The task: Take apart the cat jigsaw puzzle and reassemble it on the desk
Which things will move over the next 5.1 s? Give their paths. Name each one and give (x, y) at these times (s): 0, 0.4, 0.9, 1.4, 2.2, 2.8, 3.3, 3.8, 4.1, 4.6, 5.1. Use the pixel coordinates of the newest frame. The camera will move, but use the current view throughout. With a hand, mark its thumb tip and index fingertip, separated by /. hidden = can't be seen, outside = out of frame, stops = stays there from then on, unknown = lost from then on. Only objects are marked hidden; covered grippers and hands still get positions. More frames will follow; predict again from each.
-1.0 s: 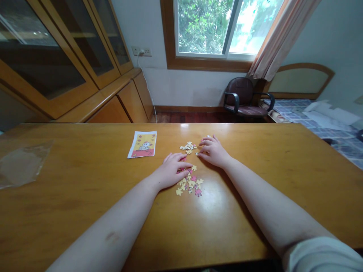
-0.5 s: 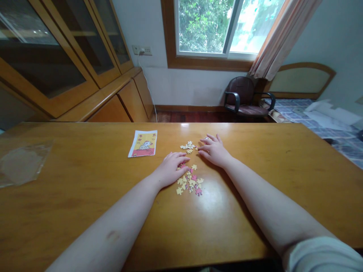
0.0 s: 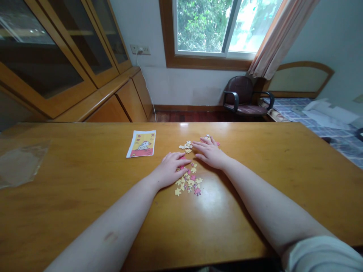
left hand: (188, 169)/(191, 162) (188, 169)/(192, 165) (186, 166)/(189, 163) (186, 166)/(189, 163) (186, 166)/(189, 163) (186, 167)/(188, 159) (186, 168)/(188, 157) (187, 166)/(188, 159) (185, 162)/(187, 155) stops
right hand: (195, 155)/(190, 145) (196, 154)/(193, 149) (193, 158)/(194, 159) (195, 153)/(194, 153) (193, 160)/(189, 151) (195, 160)/(192, 160) (196, 157)/(193, 158) (190, 166)/(186, 146) (190, 161)/(187, 147) (194, 155)/(191, 148) (198, 151)/(195, 146)

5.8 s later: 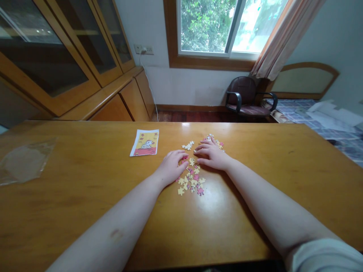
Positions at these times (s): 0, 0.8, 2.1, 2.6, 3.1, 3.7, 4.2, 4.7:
right hand: (196, 162)/(193, 156) (196, 160)/(196, 158) (194, 168)/(194, 163) (195, 160)/(196, 159) (192, 165)/(187, 149) (195, 158)/(193, 154) (195, 157)/(194, 153) (194, 158)/(194, 143)

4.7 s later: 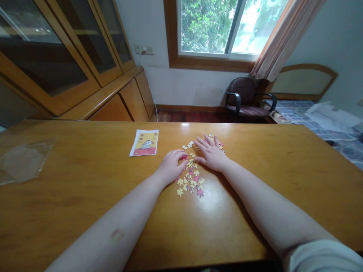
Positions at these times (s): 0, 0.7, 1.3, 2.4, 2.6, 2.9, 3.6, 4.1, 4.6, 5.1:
pile of multicolored puzzle pieces: (214, 143) (214, 143) (214, 143) (214, 143) (214, 143) (212, 142) (202, 142) (198, 138) (195, 136) (192, 135)
left hand: (187, 160)/(188, 156) (187, 160)/(188, 156) (193, 171)/(193, 155) (179, 153)/(181, 149) (183, 153)/(183, 145) (188, 147)/(188, 149) (203, 148)/(201, 135) (187, 144)/(187, 138) (193, 170)/(194, 153) (194, 170)/(197, 156)
right hand: (194, 158)/(193, 143) (197, 154)/(195, 152) (194, 158)/(191, 156) (197, 153)/(198, 152) (201, 150)/(198, 148) (206, 145)/(205, 145) (198, 152)/(201, 134) (194, 143)/(198, 128) (191, 142)/(192, 130) (190, 143)/(184, 135)

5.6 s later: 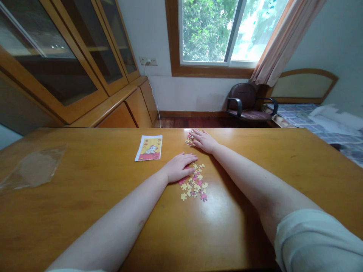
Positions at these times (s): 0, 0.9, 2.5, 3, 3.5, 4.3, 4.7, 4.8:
bunch of yellow puzzle pieces: (194, 184) (197, 171) (198, 167) stops
bunch of pink puzzle pieces: (189, 175) (189, 175) (189, 175) (189, 175) (189, 175) (189, 175) (182, 184) (183, 187)
left hand: (196, 170)/(200, 160) (203, 174)/(199, 154) (182, 174)/(188, 167) (182, 167)/(182, 156) (178, 168)/(180, 161) (173, 168)/(175, 164) (175, 175)/(180, 176) (179, 178)/(183, 181)
right hand: (192, 141)/(189, 133) (197, 188)/(194, 159) (215, 178)/(210, 171) (216, 181)/(221, 190) (215, 198)/(216, 204) (216, 184)/(211, 184) (215, 184)/(210, 182) (214, 187)/(209, 186)

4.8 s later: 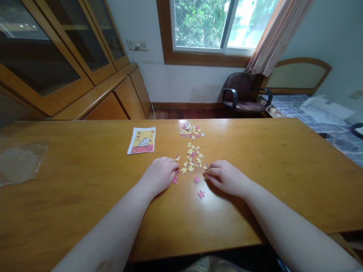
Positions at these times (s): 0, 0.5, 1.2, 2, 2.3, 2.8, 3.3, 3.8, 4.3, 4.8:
bunch of yellow puzzle pieces: (193, 158) (193, 157) (192, 150) (190, 153) (190, 151) (191, 151) (189, 151) (186, 152) (184, 154) (190, 153)
left hand: (173, 170)/(178, 172) (181, 175)/(189, 175) (182, 168)/(188, 162) (167, 163)/(173, 164) (172, 165)/(180, 161) (177, 167)/(185, 160) (178, 166)/(181, 156) (172, 166)/(170, 162) (184, 182)/(187, 172) (172, 186)/(176, 167)
right hand: (208, 176)/(204, 176) (201, 175)/(199, 160) (196, 172)/(196, 154) (206, 171)/(205, 173) (204, 171)/(200, 165) (200, 170)/(199, 156) (194, 158)/(195, 141) (189, 157)/(188, 141) (183, 164)/(180, 148) (197, 179)/(195, 172)

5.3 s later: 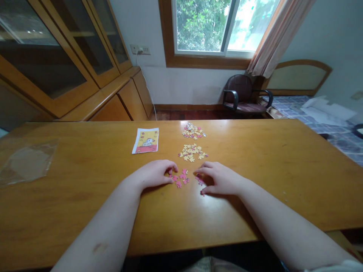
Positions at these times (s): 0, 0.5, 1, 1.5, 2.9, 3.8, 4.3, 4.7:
bunch of pink puzzle pieces: (180, 178) (181, 179) (186, 179) (188, 180) (190, 174) (192, 175) stops
left hand: (172, 180)/(177, 174) (170, 182)/(172, 173) (182, 178)/(185, 175) (184, 185)/(180, 181) (182, 171)/(186, 170) (183, 170)/(186, 171) (182, 167)/(185, 165) (183, 171)/(182, 171)
right hand: (202, 194)/(194, 175) (206, 171)/(201, 169) (203, 172)/(202, 172) (197, 193)/(195, 191) (197, 188)/(192, 184) (192, 216)/(184, 183) stops

